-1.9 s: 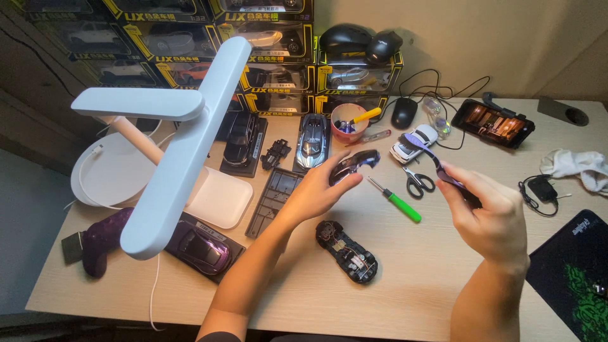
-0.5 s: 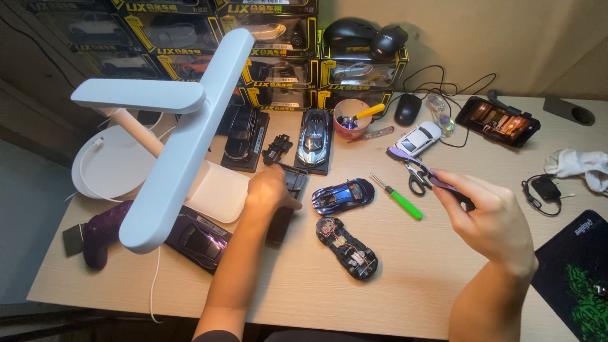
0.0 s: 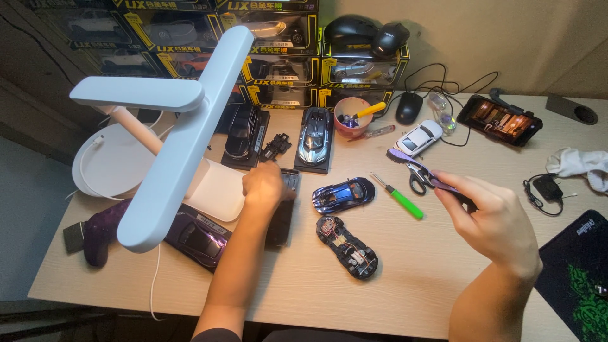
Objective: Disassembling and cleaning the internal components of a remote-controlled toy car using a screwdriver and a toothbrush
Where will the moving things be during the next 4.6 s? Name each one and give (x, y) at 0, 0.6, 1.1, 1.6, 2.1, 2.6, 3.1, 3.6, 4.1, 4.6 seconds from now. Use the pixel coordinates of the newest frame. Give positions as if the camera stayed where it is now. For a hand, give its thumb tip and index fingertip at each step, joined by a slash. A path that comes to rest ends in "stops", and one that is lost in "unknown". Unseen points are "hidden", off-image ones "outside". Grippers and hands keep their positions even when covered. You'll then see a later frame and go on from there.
purple and black toothbrush: (430, 178) (431, 180) (425, 177) (395, 174) (398, 171) (400, 175) (401, 174) (393, 182) (396, 186) (397, 186)
black plastic car interior piece: (275, 147) (279, 144) (314, 132) (361, 166) (360, 168) (356, 164) (356, 163) (361, 166) stops
left hand: (298, 198)/(270, 170) (273, 155)/(270, 151) (308, 138)/(317, 123) (353, 170)/(364, 152) (352, 172)/(364, 154) (349, 167)/(360, 151) (347, 169)/(360, 151) (357, 179)/(367, 156) (364, 197)/(368, 159) (360, 196)/(364, 160)
right hand: (438, 195)/(436, 174) (439, 197)/(436, 176) (431, 193)/(430, 172) (401, 184)/(390, 174) (404, 183)/(393, 176) (410, 186)/(399, 177) (412, 188)/(405, 174) (403, 195)/(395, 179) (407, 200)/(397, 182) (408, 200)/(399, 181)

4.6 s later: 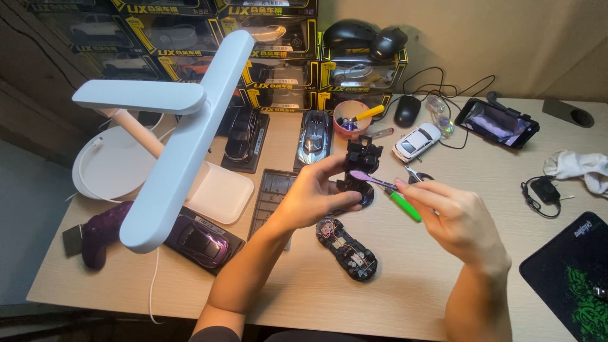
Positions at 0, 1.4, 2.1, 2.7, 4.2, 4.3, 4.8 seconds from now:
purple and black toothbrush: (395, 187) (397, 194) (393, 188) (374, 183) (368, 190) (367, 191) (377, 186)
black plastic car interior piece: (360, 167) (360, 169) (347, 151) (322, 137) (317, 136) (325, 139) (338, 148)
left hand: (359, 197)/(363, 162) (363, 205)/(367, 162) (335, 155)/(348, 150) (322, 148)/(317, 143) (316, 148)/(311, 143) (322, 153)/(316, 146) (335, 158)/(330, 149)
right hand: (407, 201)/(397, 182) (410, 211)/(398, 194) (400, 204)/(393, 180) (386, 198)/(373, 185) (382, 203)/(367, 193) (381, 203)/(367, 196) (387, 199)/(372, 189)

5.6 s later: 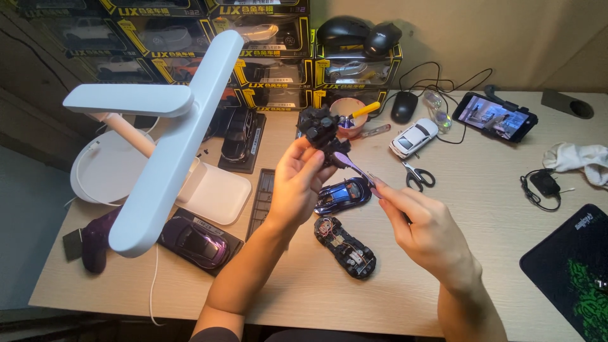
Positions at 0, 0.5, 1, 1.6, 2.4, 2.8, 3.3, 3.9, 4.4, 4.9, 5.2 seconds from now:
purple and black toothbrush: (371, 181) (375, 180) (379, 177) (372, 178) (376, 177) (372, 185) (360, 191) (354, 192) (356, 188) (360, 189) (367, 183)
black plastic car interior piece: (323, 135) (329, 140) (319, 144) (321, 148) (321, 148) (305, 150) (309, 148) (307, 151) (312, 155) (310, 152) (317, 154)
left hand: (323, 154)/(321, 137) (327, 157)/(322, 140) (322, 146)/(317, 142) (327, 152)/(319, 142) (328, 154)/(321, 140) (315, 147)/(307, 134) (302, 140)/(312, 130) (302, 144)/(305, 136) (306, 147)/(312, 142) (303, 144)/(310, 145) (295, 143)/(317, 142)
right hand: (382, 197)/(366, 183) (383, 195)/(371, 181) (390, 194)/(378, 181) (379, 195)/(369, 179) (388, 192)/(378, 179) (382, 200)/(367, 189) (371, 212)/(363, 186) (369, 203)/(352, 191) (369, 201)/(353, 189) (374, 203)/(357, 190) (380, 200)/(365, 187)

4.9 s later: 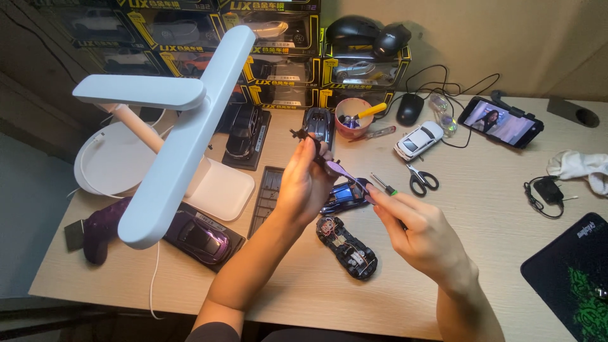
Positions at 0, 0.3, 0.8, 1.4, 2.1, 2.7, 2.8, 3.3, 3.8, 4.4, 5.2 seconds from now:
purple and black toothbrush: (366, 189) (373, 183) (374, 186) (381, 185) (386, 189) (391, 189) (384, 189) (381, 193) (387, 191) stops
black plastic car interior piece: (316, 151) (323, 153) (327, 156) (340, 157) (344, 160) (346, 160) (348, 160) (350, 160) (348, 160) (349, 162) (355, 173)
left hand: (309, 142)/(316, 143) (301, 141)/(323, 141) (313, 151)/(325, 147) (328, 151)/(337, 147) (335, 155)/(339, 148) (336, 157)/(339, 160) (338, 158)/(342, 159) (336, 155)/(346, 143) (333, 151)/(342, 150) (336, 154)/(344, 150) (340, 160)/(348, 161)
right hand: (379, 203)/(362, 190) (385, 201)/(371, 187) (386, 201)/(372, 192) (394, 199)/(377, 189) (401, 202)/(384, 194) (402, 209)/(394, 188) (396, 209)/(387, 187) (395, 210)/(386, 190) (400, 208)/(391, 188) (403, 196)/(395, 187) (407, 193)/(396, 184)

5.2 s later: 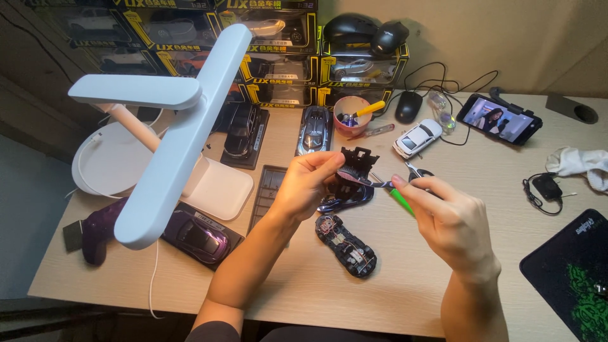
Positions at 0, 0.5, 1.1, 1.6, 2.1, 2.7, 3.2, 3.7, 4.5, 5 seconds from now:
purple and black toothbrush: (387, 185) (382, 190) (382, 189) (387, 191) (458, 188) (464, 222) (459, 222) stops
black plastic car interior piece: (354, 171) (351, 169) (353, 170) (351, 168) (324, 157) (343, 196) (350, 213) (356, 216) (366, 227) (367, 226)
left hand: (340, 159)/(348, 159) (337, 157)/(343, 158) (338, 158)/(344, 160) (337, 158)/(341, 159) (318, 142)/(323, 141) (342, 184)/(339, 184) (339, 202)/(333, 194) (346, 216)/(342, 202) (335, 244)/(318, 226) (341, 232)/(326, 217)
right hand: (407, 192)/(396, 183) (400, 199)/(391, 185) (399, 197)/(390, 184) (405, 199)/(397, 184) (470, 202)/(461, 187) (465, 235)/(464, 226) (386, 237)/(399, 200) (353, 232)/(359, 203) (360, 233)/(362, 221) (362, 224)/(360, 218)

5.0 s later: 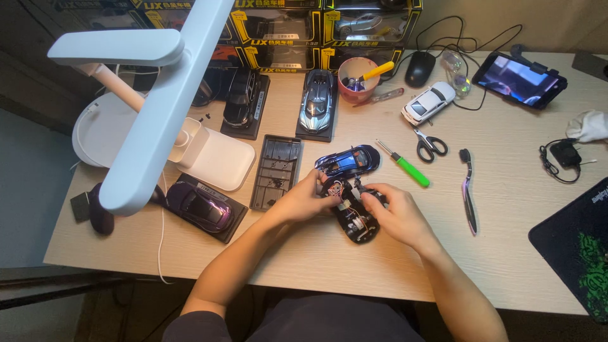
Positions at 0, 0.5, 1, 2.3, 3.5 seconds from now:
black plastic car interior piece: (371, 196) (397, 167) (391, 186) (366, 196) (366, 198)
toy car chassis with wiring: (350, 211) (350, 183) (347, 182) (345, 186) (346, 187)
left hand: (344, 202)/(328, 187) (331, 175)/(329, 164) (333, 173)/(332, 164) (344, 179)/(343, 176) (345, 181)/(343, 179)
right hand: (366, 194)/(364, 188) (397, 172)/(393, 163) (384, 180)/(383, 167) (356, 200)/(355, 194) (355, 205)/(352, 196)

